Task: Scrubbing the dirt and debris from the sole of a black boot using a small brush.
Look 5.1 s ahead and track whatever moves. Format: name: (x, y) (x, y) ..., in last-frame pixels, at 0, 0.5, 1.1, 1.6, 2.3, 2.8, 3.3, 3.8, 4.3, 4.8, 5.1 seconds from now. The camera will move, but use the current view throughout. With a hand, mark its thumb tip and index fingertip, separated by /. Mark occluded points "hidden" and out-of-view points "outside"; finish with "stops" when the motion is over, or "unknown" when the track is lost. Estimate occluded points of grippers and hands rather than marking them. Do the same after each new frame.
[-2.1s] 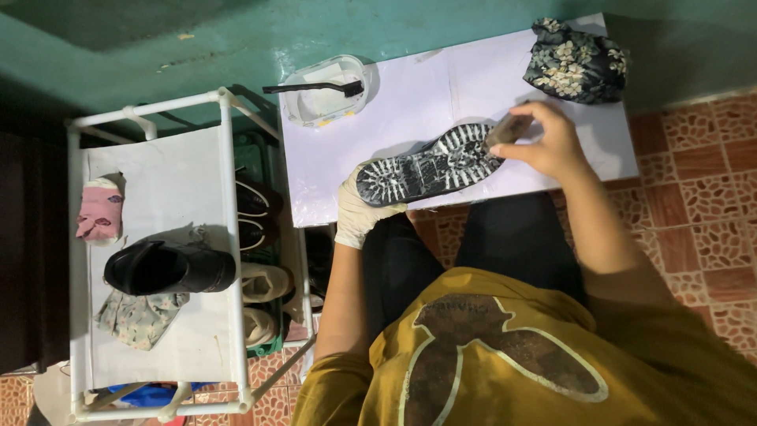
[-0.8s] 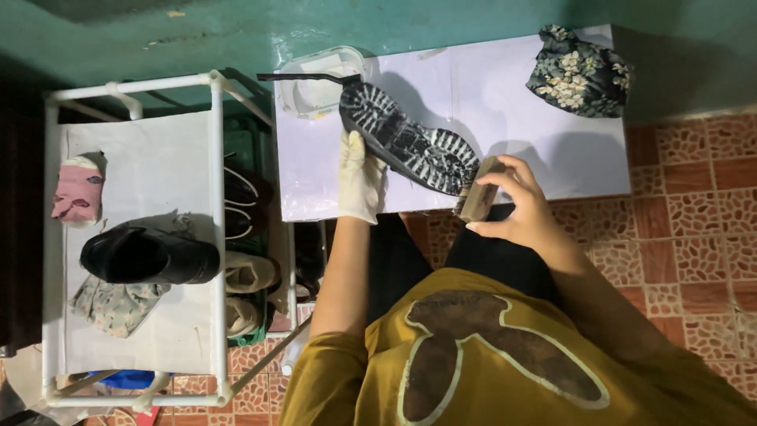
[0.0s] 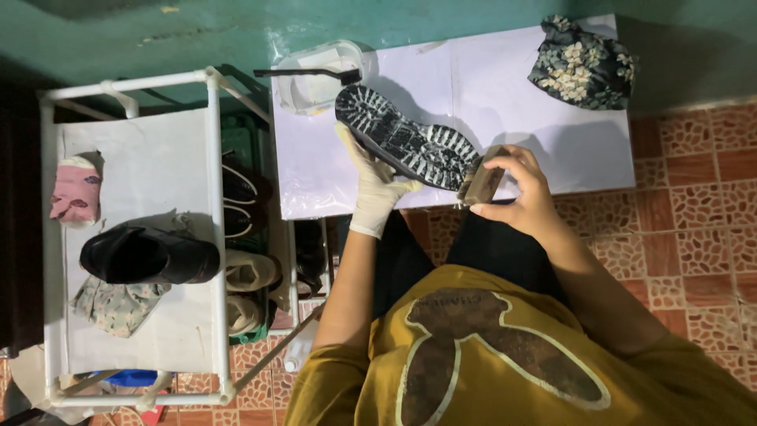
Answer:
wooden scrub brush: (483, 178) (484, 172) (478, 185) (479, 184) (499, 170) (490, 169) (472, 179) (479, 162) (484, 163) (493, 195) (501, 184)
right hand: (470, 209)/(487, 166) (477, 206)/(490, 162) (469, 215)/(480, 171) (465, 210)/(480, 171) (480, 203)/(500, 166) (472, 197)/(491, 158) (460, 208)/(475, 166) (462, 197)/(478, 154) (473, 197)/(482, 155) (489, 231)/(492, 192) (496, 224)/(500, 183)

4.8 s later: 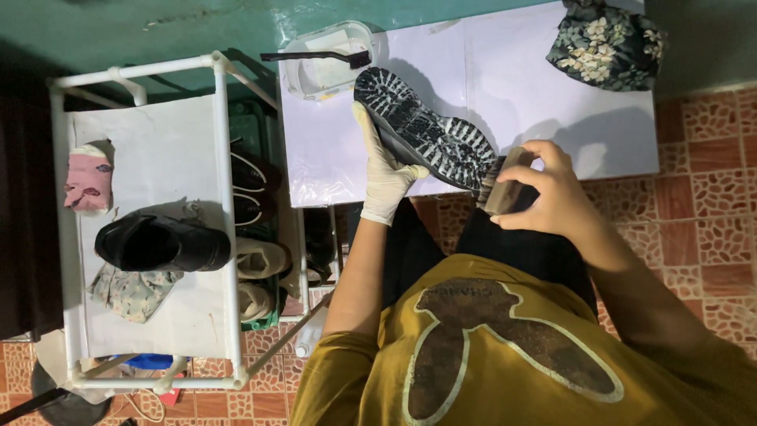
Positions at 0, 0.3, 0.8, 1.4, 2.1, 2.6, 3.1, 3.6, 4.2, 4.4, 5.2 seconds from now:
wooden scrub brush: (505, 181) (514, 170) (493, 166) (492, 162) (491, 170) (489, 170) (490, 171) (492, 175) (494, 169) (491, 171) (481, 183)
right hand: (499, 219)/(503, 178) (508, 211)/(512, 169) (481, 201)/(492, 146) (468, 192)/(488, 133) (465, 187)/(479, 162) (465, 181)/(483, 166) (465, 181)/(484, 166) (467, 183)/(485, 170) (478, 174)/(496, 161) (476, 181)/(489, 165) (491, 185)/(480, 179)

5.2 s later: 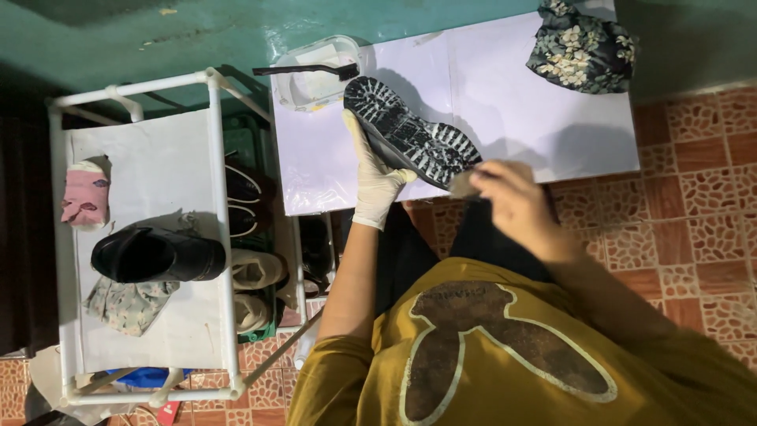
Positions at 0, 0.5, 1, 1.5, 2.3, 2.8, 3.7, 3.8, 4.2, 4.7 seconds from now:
wooden scrub brush: (471, 183) (481, 174) (471, 176) (462, 181) (467, 184) (471, 165) (471, 151) (462, 163) (475, 142) (451, 163)
right hand: (480, 185)/(469, 179) (481, 185)/(483, 171) (467, 186)/(468, 171) (459, 191)/(466, 179) (468, 193)/(474, 183) (464, 184)/(472, 172) (466, 167)/(476, 151) (461, 178)/(469, 163) (466, 161)/(478, 142) (446, 177)/(457, 155)

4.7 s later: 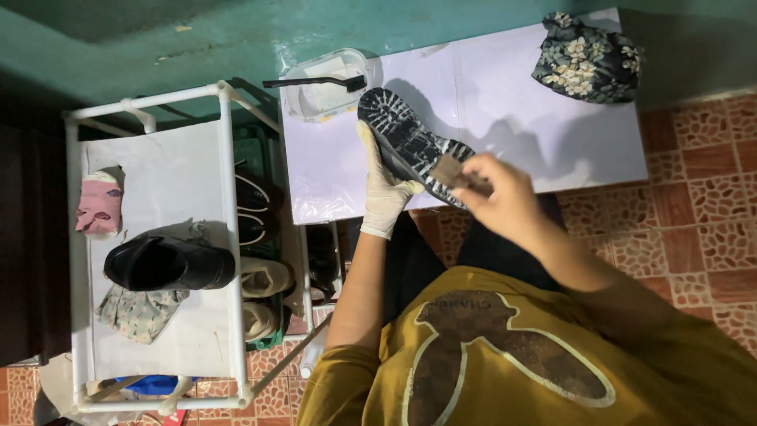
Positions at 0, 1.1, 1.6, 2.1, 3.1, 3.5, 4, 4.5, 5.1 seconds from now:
black boot with soapy treaded sole: (420, 149) (417, 151) (417, 150) (416, 153) (423, 152) (428, 159) stops
wooden scrub brush: (458, 175) (454, 154) (454, 155) (430, 156) (402, 101) (395, 108) (397, 86) (396, 72) (394, 76)
right hand: (453, 189)/(464, 167) (459, 165)/(452, 145) (458, 169)/(451, 147) (435, 172)/(423, 152) (402, 125)/(392, 103) (398, 120)/(391, 94) (396, 105)/(388, 87) (393, 92)/(383, 76) (392, 99)/(381, 84)

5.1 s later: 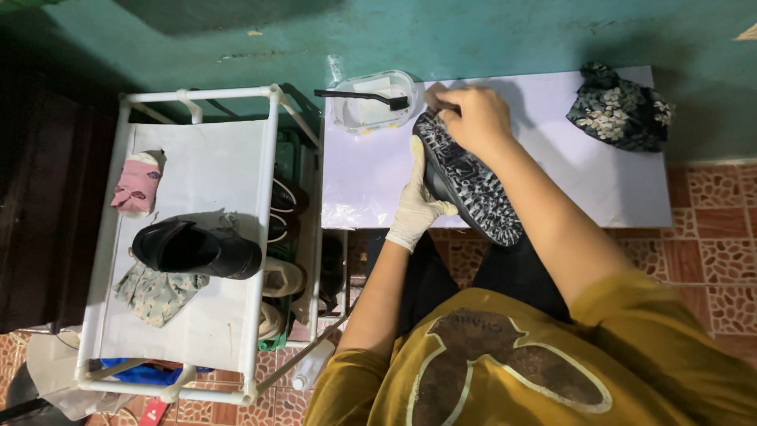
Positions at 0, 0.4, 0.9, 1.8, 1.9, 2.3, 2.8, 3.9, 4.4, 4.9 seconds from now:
wooden scrub brush: (441, 99) (445, 115) (442, 140) (503, 162) (505, 167) (507, 169) (494, 174) (482, 186) (481, 187) (474, 191)
right hand: (436, 120)/(428, 105) (443, 136)/(434, 121) (439, 154)/(433, 131) (502, 164)/(507, 134) (504, 168)/(509, 138) (508, 177)/(511, 145) (494, 190)/(494, 164) (483, 204)/(485, 178) (481, 206)/(483, 180) (475, 208)/(477, 184)

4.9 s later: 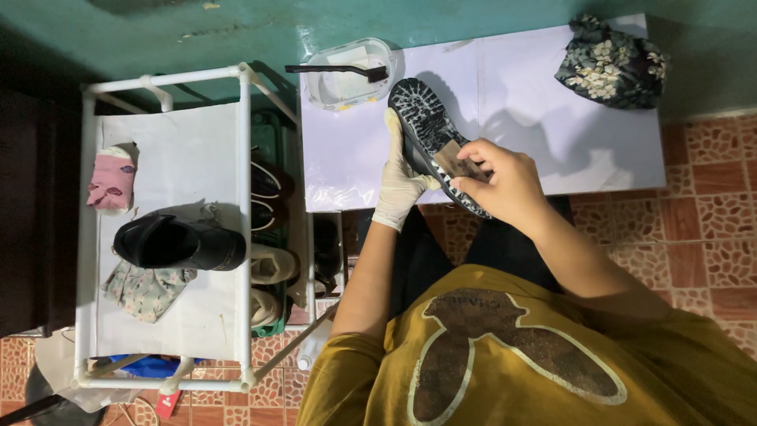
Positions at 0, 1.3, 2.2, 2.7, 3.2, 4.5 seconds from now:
wooden scrub brush: (459, 164) (461, 166) (476, 159) (475, 151) (472, 151) (468, 159)
right hand: (461, 183)/(461, 157) (462, 185)/(466, 158) (473, 170)/(473, 139) (474, 166)/(468, 140) (473, 167)/(467, 148) (470, 177)/(461, 158)

